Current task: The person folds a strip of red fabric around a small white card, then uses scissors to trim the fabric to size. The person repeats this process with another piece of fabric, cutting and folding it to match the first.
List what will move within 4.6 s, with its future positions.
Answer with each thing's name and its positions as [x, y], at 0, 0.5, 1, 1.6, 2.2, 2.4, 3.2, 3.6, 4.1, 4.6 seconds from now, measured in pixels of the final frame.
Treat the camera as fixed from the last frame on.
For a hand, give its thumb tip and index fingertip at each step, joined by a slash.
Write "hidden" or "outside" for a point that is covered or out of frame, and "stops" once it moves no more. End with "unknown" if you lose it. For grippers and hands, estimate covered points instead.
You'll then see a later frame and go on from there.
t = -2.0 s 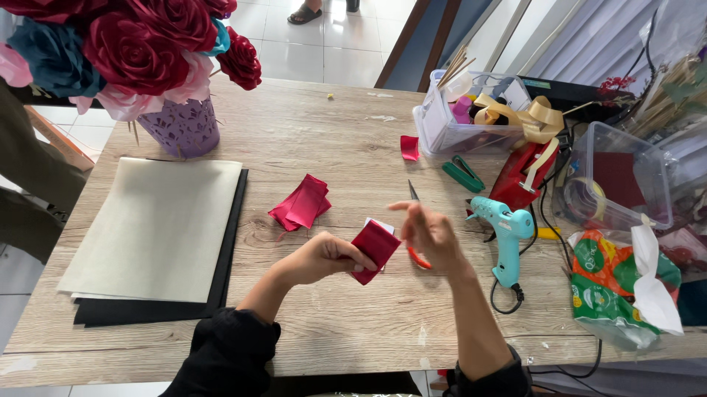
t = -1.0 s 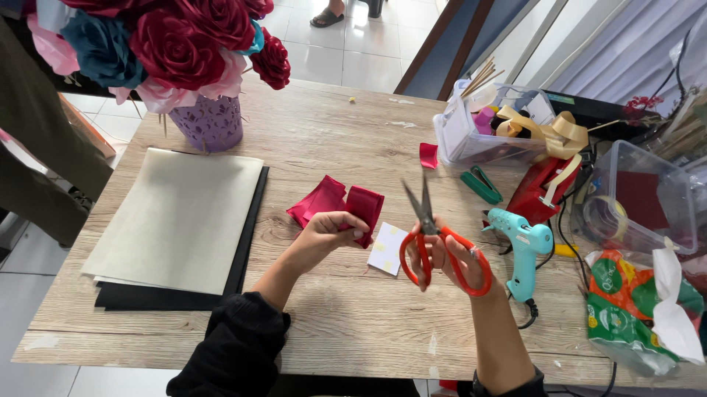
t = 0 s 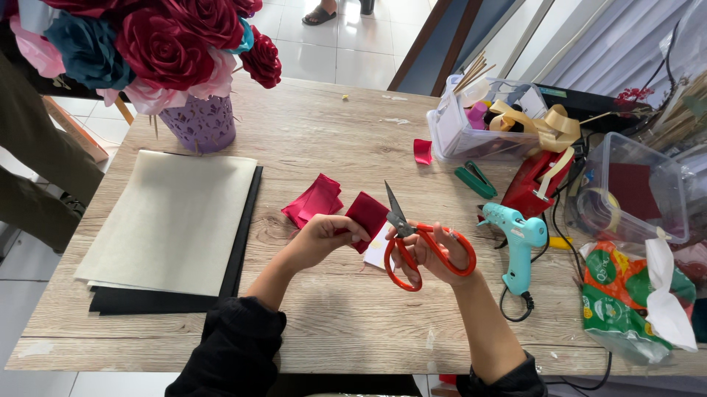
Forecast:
folded red fabric bundle: [365, 219] [360, 217] [359, 220] [364, 220] [366, 225] [366, 226] [369, 228] [368, 227] [372, 234] [374, 237]
left hand: [361, 238]/[370, 235] [355, 236]/[362, 238] [352, 238]/[361, 241] [358, 241]/[366, 243] [359, 246]/[368, 251] [359, 246]/[368, 252] [362, 250]/[372, 254] [358, 245]/[367, 252] [360, 254]/[369, 260] [362, 259]/[370, 266]
right hand: [440, 220]/[397, 234] [425, 232]/[388, 240] [424, 227]/[391, 245] [429, 226]/[389, 244] [446, 220]/[390, 246] [443, 223]/[387, 246] [444, 225]/[384, 237] [435, 225]/[391, 246] [428, 222]/[389, 245] [429, 224]/[392, 246]

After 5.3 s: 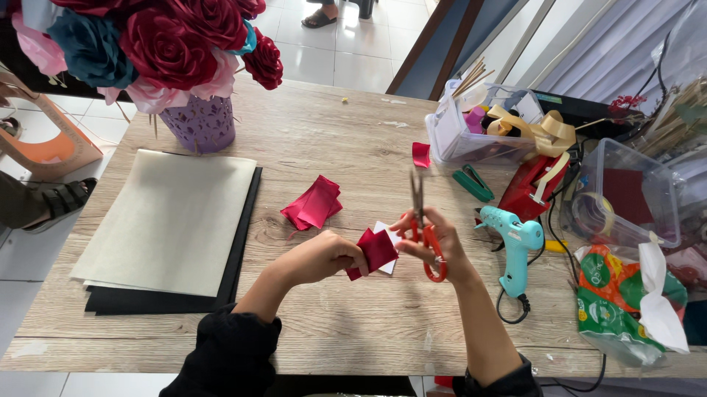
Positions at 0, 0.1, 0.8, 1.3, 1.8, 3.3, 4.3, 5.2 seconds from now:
orange-handled scissors: [423, 228] [415, 236] [427, 227] [457, 221] [458, 233] [414, 255] [420, 250] [415, 252]
folded red fabric bundle: [373, 253] [376, 259] [377, 237] [405, 212] [411, 210] [368, 216] [373, 226] [364, 225]
left hand: [355, 265]/[365, 272] [358, 270]/[369, 280] [358, 247]/[373, 213] [365, 232]/[363, 191] [422, 224]/[416, 211] [365, 226]/[368, 221] [365, 239]/[375, 193] [354, 236]/[352, 236]
right hand: [395, 247]/[403, 219] [385, 261]/[392, 230] [397, 235]/[410, 215] [425, 213]/[449, 204] [431, 218]/[460, 217] [428, 239]/[385, 259] [442, 227]/[391, 257] [432, 228]/[389, 258]

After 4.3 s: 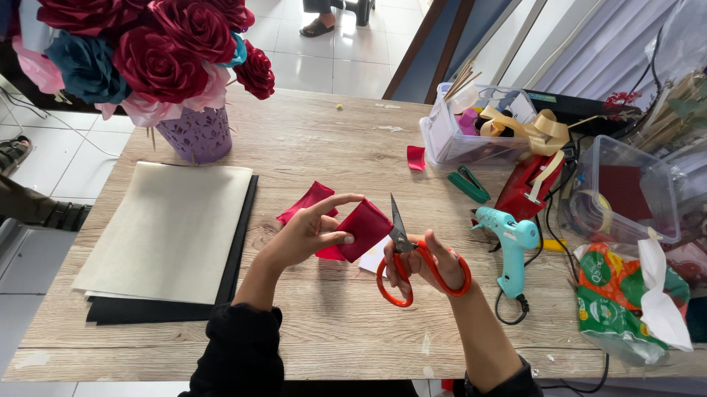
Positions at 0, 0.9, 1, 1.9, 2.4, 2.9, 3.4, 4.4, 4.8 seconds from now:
folded red fabric bundle: [362, 229] [355, 229] [355, 229] [360, 238] [362, 243] [364, 243] [360, 241] [368, 250] [369, 251]
left hand: [355, 243]/[364, 197] [345, 240]/[344, 240] [343, 240]/[345, 238] [348, 249]/[353, 243] [354, 257]/[360, 250] [356, 257]/[360, 250] [351, 253]/[355, 248] [355, 264]/[361, 257] [355, 264]/[362, 257]

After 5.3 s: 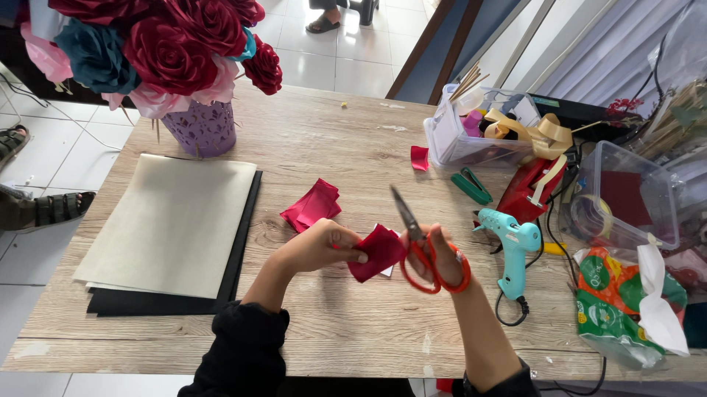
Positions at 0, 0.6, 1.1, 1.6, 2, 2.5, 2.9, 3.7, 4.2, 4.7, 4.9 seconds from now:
orange-handled scissors: [424, 245] [439, 223] stops
small white card: [386, 267] [386, 267] [386, 267] [386, 267] [386, 267] [386, 267] [380, 249] [404, 187] stops
folded red fabric bundle: [376, 253] [376, 222] [382, 222] [375, 221] [364, 218] [380, 230] [352, 211] [329, 201] [344, 215] [360, 232] [360, 231]
single red fabric piece: [345, 253] [345, 253] [345, 253] [345, 253] [345, 253] [345, 253] [345, 253] [345, 253] [383, 217] [363, 227] hidden
left hand: [363, 263]/[368, 259] [377, 234]/[374, 230] [388, 236]/[380, 233] [379, 230]/[379, 225] [369, 222]/[375, 218] [384, 232]/[391, 235] [351, 209]/[352, 210] [340, 198]/[337, 196] [354, 213]/[355, 201] [364, 219]/[367, 218] [362, 217]/[360, 222]
right hand: [439, 221]/[400, 247] [434, 234]/[439, 225] [382, 228]/[381, 227] [382, 226]/[381, 223] [406, 221]/[414, 218] [376, 246]/[379, 234] [387, 250]/[391, 237] [361, 252]/[344, 233] [400, 223]/[403, 222] [365, 246]/[363, 232] [416, 206]/[405, 196]

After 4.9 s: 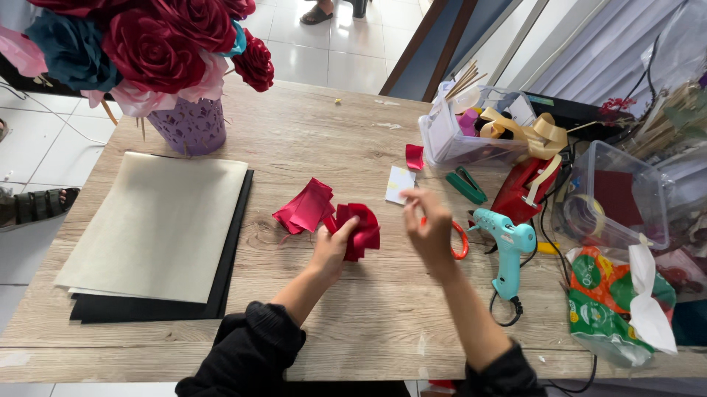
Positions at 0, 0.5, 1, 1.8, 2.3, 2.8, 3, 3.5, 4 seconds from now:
folded red fabric bundle: [355, 229] [363, 209] [367, 213] [360, 207] [352, 212] [355, 216] [355, 225] stops
small red fabric scrap: [414, 157] [412, 164] [385, 201] [432, 177] [395, 162] [428, 184] stops
left hand: [357, 215]/[354, 220] [370, 198]/[363, 207] [372, 204]/[364, 215] [364, 196]/[359, 206] [352, 191]/[361, 199] [355, 206]/[354, 212] [359, 212]/[356, 214] [365, 221]/[356, 219] [359, 216]/[351, 216]
right hand: [412, 205]/[401, 195] [414, 170]/[414, 169] [383, 212]/[393, 181] [416, 168]/[441, 152] [399, 172]/[403, 171] [382, 211]/[391, 211] [369, 223]/[378, 221] [367, 224]/[373, 215] [383, 221]/[384, 211]

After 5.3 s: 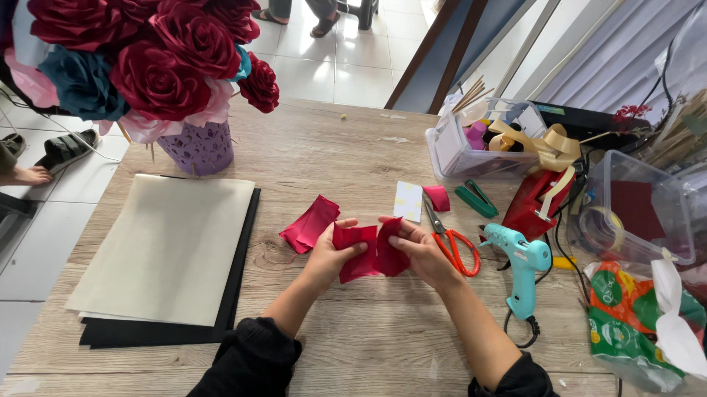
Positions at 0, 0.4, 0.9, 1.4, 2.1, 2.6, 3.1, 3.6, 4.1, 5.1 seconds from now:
folded red fabric bundle: [373, 249] [383, 244] [386, 240] [357, 208] [353, 210] [346, 218] [343, 220] [366, 208] [356, 208] [369, 189]
stack of red fabric pieces: [309, 224] [309, 224] [309, 224] [309, 224] [309, 224] [309, 224] [309, 224] [309, 224] [316, 225] [331, 235]
left hand: [370, 248]/[359, 222] [359, 252]/[361, 219] [362, 237]/[362, 225] [322, 224]/[305, 194] [323, 233]/[301, 219] [317, 215]/[306, 199] [320, 218]/[316, 200] [325, 228]/[304, 203] [322, 242]/[300, 222] [351, 222]/[345, 217]
right hand: [388, 240]/[383, 222] [396, 233]/[390, 220] [384, 229]/[381, 223] [365, 202]/[380, 177] [366, 211]/[367, 208] [353, 215]/[355, 212] [353, 214]/[354, 211] [374, 203]/[378, 183] [365, 204]/[371, 194] [353, 229]/[364, 232]

